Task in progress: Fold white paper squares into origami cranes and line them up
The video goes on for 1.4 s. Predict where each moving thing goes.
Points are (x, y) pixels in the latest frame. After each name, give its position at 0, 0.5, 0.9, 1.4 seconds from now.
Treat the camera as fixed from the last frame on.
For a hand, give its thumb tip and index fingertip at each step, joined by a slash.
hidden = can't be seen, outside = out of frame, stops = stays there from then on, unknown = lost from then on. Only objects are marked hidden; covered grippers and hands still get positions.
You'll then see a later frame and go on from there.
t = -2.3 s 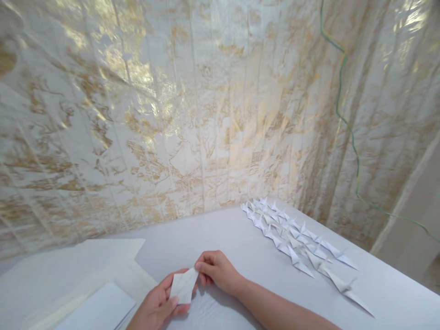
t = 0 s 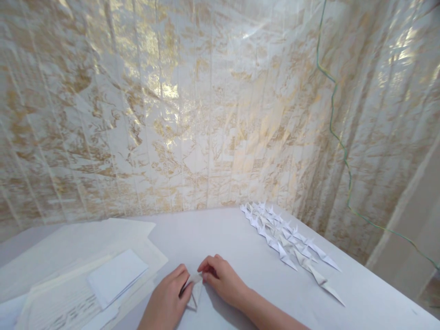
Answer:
right hand: (208, 278)/(198, 275) (200, 281)/(192, 277) (198, 292)/(189, 279) (190, 292)/(187, 282)

